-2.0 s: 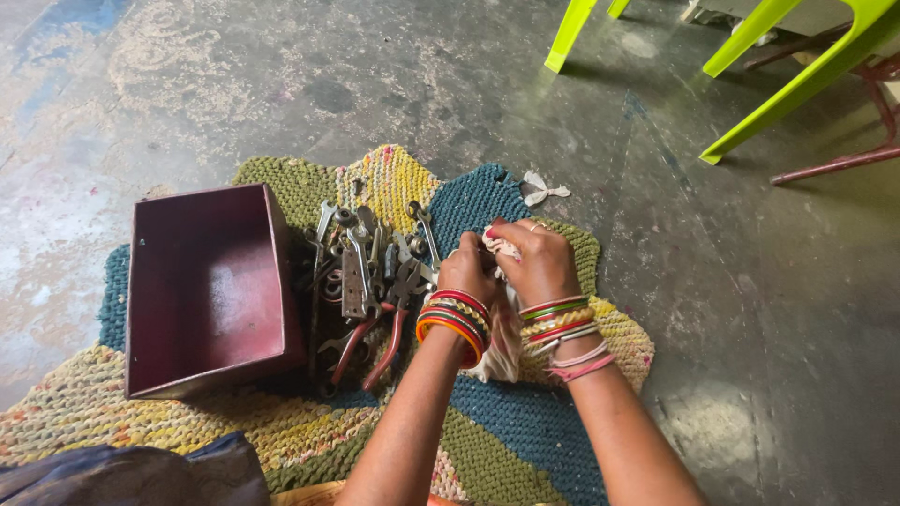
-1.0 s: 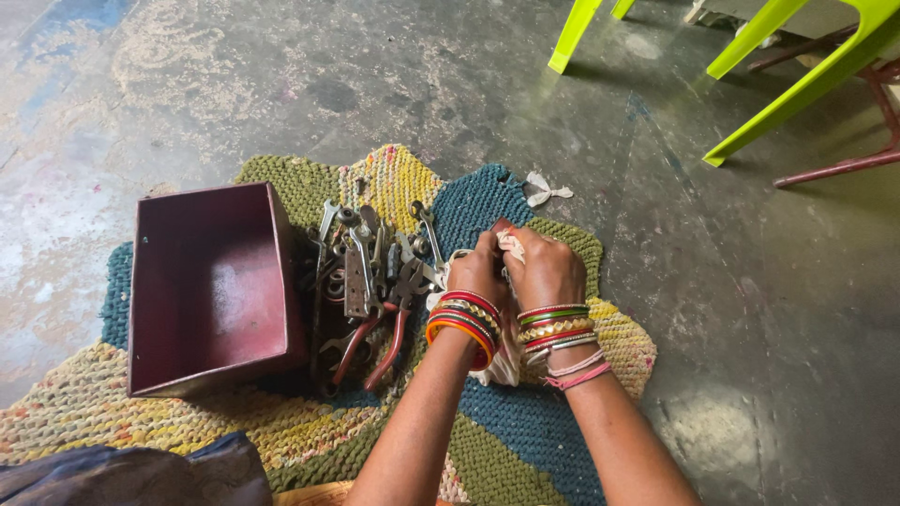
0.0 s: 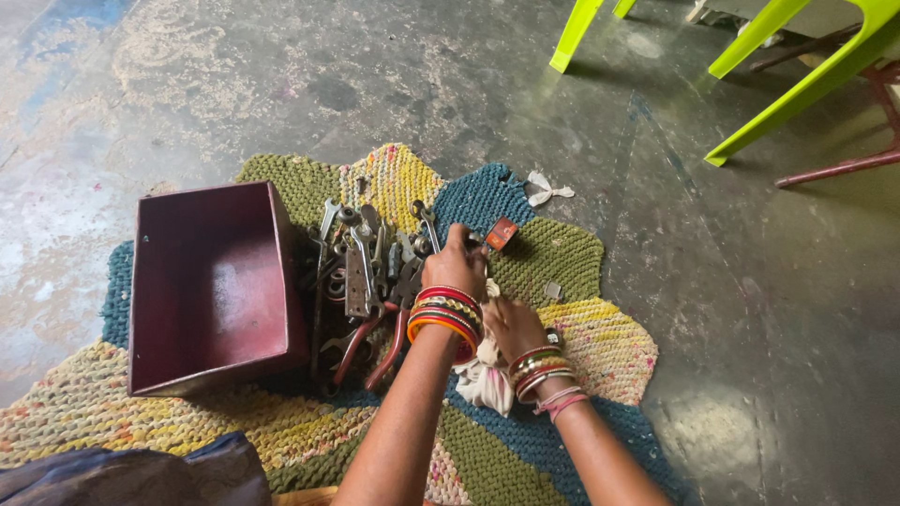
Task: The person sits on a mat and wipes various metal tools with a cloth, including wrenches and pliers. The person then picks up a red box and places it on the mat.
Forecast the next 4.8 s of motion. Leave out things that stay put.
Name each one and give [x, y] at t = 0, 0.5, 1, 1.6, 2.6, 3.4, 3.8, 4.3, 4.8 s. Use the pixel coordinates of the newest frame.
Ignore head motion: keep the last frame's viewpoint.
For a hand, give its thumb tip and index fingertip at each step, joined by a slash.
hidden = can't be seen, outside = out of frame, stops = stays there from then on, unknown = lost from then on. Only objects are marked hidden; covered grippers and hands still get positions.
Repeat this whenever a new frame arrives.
white cloth with pink stains: [487, 372] [486, 373] [499, 364] [527, 343] [532, 329] [458, 314] stops
long dark ring wrench: [481, 264] [485, 266] [496, 273] [519, 288] [532, 298] [541, 249] [544, 252] [549, 252] [572, 255]
left hand: [483, 250]/[469, 238] [488, 250]/[471, 236] [494, 231]/[475, 222] [502, 275]/[498, 282] [521, 301]/[526, 301] [548, 254]/[530, 252] [553, 246]/[542, 247] [562, 253]/[548, 247] [580, 256]/[563, 256]
right hand: [486, 311]/[491, 313] [493, 321]/[497, 317] [505, 312]/[508, 304] [567, 304]/[553, 306] [562, 278]/[550, 282] [509, 298]/[512, 291] [510, 316]/[515, 314] [506, 323]/[514, 322] [515, 335]/[520, 332]

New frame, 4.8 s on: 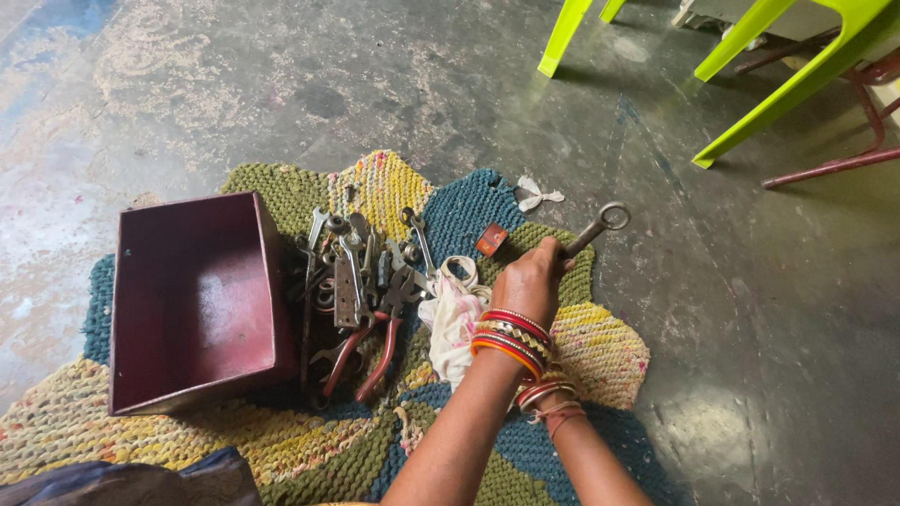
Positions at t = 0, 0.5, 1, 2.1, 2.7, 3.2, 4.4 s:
white cloth with pink stains: [456, 323] [456, 324] [453, 317] [493, 344] [495, 345] [500, 326] [503, 311]
long dark ring wrench: [562, 257] [543, 253] [535, 281] [388, 256] [394, 280] stops
round orange metal cap: [492, 240] [492, 240] [492, 240] [492, 240] [492, 240] hidden [458, 283]
left hand: [570, 257]/[554, 258] [551, 254]/[542, 248] [533, 280]/[530, 270] [398, 254]/[394, 252] [407, 277]/[369, 250] [471, 312]/[459, 274] [424, 257]/[455, 258]
right hand: [508, 338]/[513, 335] [518, 307]/[517, 302] [540, 281]/[520, 279] [531, 329]/[538, 327] [529, 314]/[534, 287] [513, 263]/[479, 227] [503, 226]/[500, 225]

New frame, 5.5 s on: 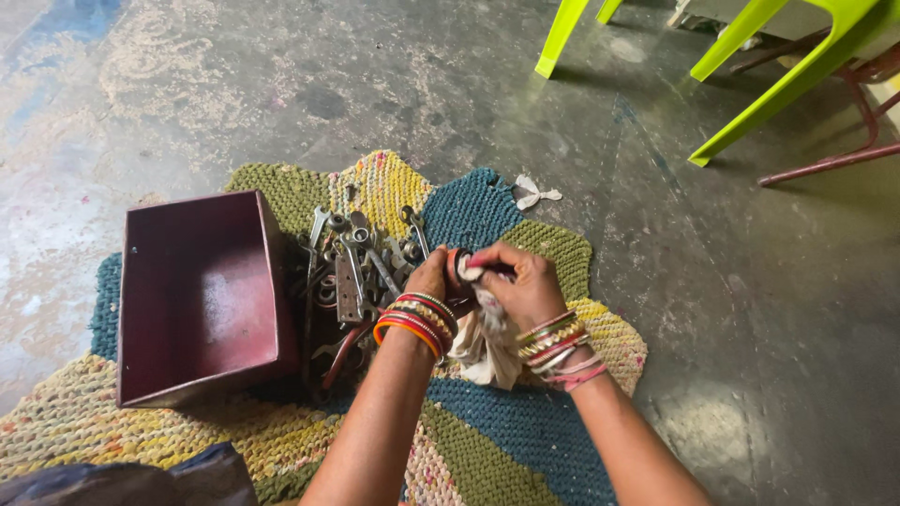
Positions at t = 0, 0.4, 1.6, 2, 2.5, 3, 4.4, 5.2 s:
white cloth with pink stains: [487, 330] [495, 307] [511, 331] [505, 331] [500, 330] [510, 318] [516, 312] [515, 324]
round orange metal cap: [458, 270] [474, 276] [516, 277] [507, 277] [497, 274] [498, 279] [489, 270] [503, 259]
left hand: [443, 247]/[461, 255] [458, 251]/[470, 251] [504, 261]/[515, 254] [494, 265]/[505, 260] [496, 258]/[493, 264] [494, 263]/[496, 268] [494, 263]/[474, 263] [517, 258]/[483, 243]
right hand: [476, 277]/[474, 269] [493, 247]/[495, 235] [529, 249]/[514, 259] [520, 249]/[506, 263] [516, 242]/[514, 254] [524, 251]/[515, 263] [546, 229]/[556, 228] [558, 251]/[543, 244]

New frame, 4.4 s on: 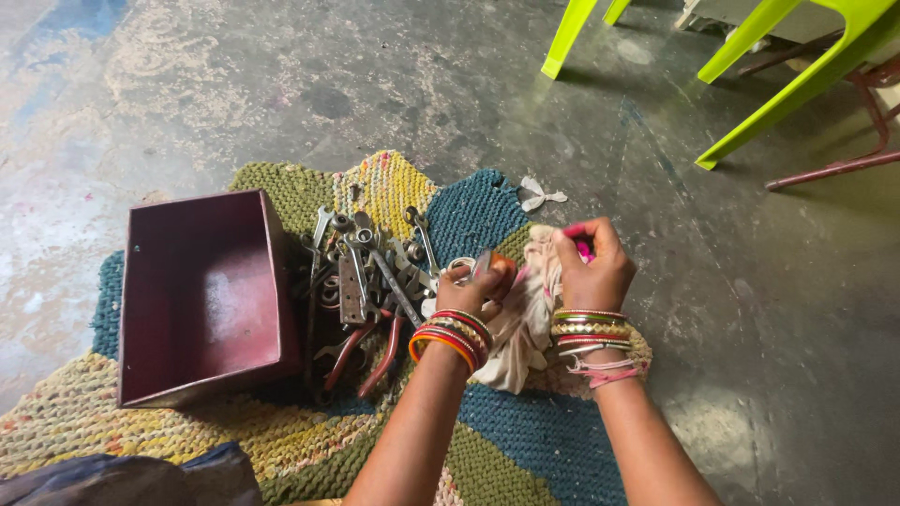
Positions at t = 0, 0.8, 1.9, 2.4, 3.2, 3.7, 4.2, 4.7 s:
white cloth with pink stains: [523, 316] [520, 328] [498, 354] [494, 364] [683, 230] [568, 311] [568, 309] [544, 312]
round orange metal cap: [496, 274] [512, 264] [486, 282] [427, 290] [444, 301] [448, 308] [456, 284] [456, 284]
small dark metal nut: hidden hidden hidden hidden [549, 345] [549, 345] [524, 323] [497, 298]
left hand: [501, 267]/[481, 266] [525, 262]/[490, 247] [479, 267]/[477, 285] [417, 277]/[422, 278] [427, 285]/[433, 287] [458, 310]/[442, 308] [477, 311]/[478, 308] [507, 306]/[498, 312]
right hand: [556, 234]/[566, 233] [565, 256]/[550, 249] [499, 305]/[498, 309] [502, 382]/[515, 378] [817, 141]/[800, 155] [582, 282]/[591, 274] [541, 333]/[554, 312] [511, 316]/[511, 305]

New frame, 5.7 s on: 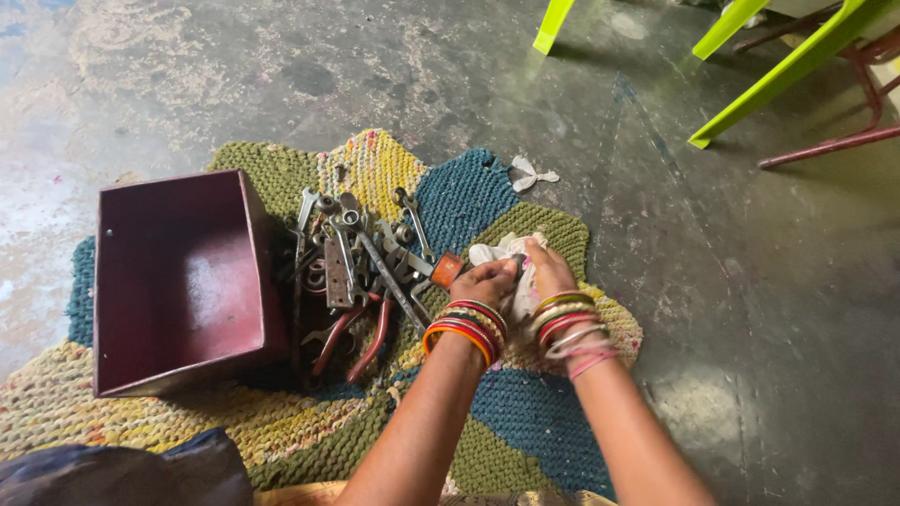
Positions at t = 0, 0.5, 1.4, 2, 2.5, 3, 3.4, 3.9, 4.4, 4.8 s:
white cloth with pink stains: [517, 288] [504, 291] [506, 298] [505, 292] [503, 297] [503, 300] [505, 300] [572, 290] [556, 279] [552, 287]
left hand: [512, 269]/[513, 263] [476, 250]/[474, 253] [490, 256]/[494, 259] [482, 256]/[487, 262] [489, 263]/[493, 261] [490, 260]/[492, 262] [493, 262]/[491, 263] [463, 286]/[462, 283] [459, 287]/[459, 286] [456, 292]/[458, 290]
right hand: [532, 236]/[519, 245] [492, 262]/[497, 249] [506, 265]/[508, 237] [506, 266]/[502, 260] [507, 269]/[505, 264] [505, 270]/[507, 265] [514, 271]/[507, 265] [636, 231]/[632, 233] [517, 301]/[505, 276] [496, 300]/[506, 290]

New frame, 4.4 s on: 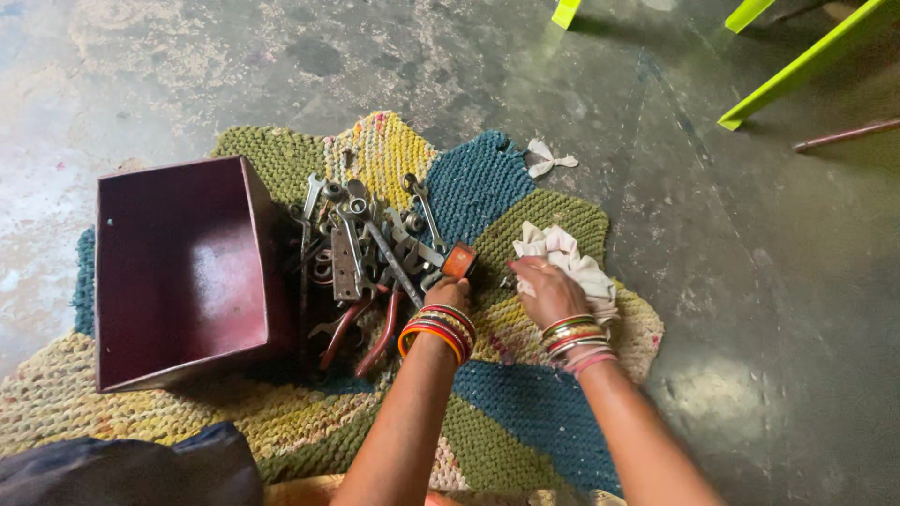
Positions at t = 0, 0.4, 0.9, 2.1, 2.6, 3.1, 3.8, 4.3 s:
white cloth with pink stains: [567, 270] [562, 278] [547, 283] [548, 298] stops
round orange metal cap: [460, 261] [460, 261] [460, 261] [423, 251] stops
dark red open box: [186, 274] [186, 274] [186, 274] [186, 274] [186, 274] [168, 278] [317, 201] [458, 204]
left hand: [467, 277]/[467, 276] [464, 282]/[466, 280] [487, 272]/[488, 268] [283, 276]/[337, 273] [277, 278]/[314, 265] [234, 310]/[274, 286] [378, 248]/[399, 239] [474, 261]/[486, 263]
right hand: [525, 293]/[514, 267] [504, 291]/[515, 281] [488, 265]/[489, 259] [416, 276]/[425, 245] [279, 265]/[301, 243] [254, 287]/[278, 276] [419, 209]/[422, 230] [507, 268]/[508, 260]

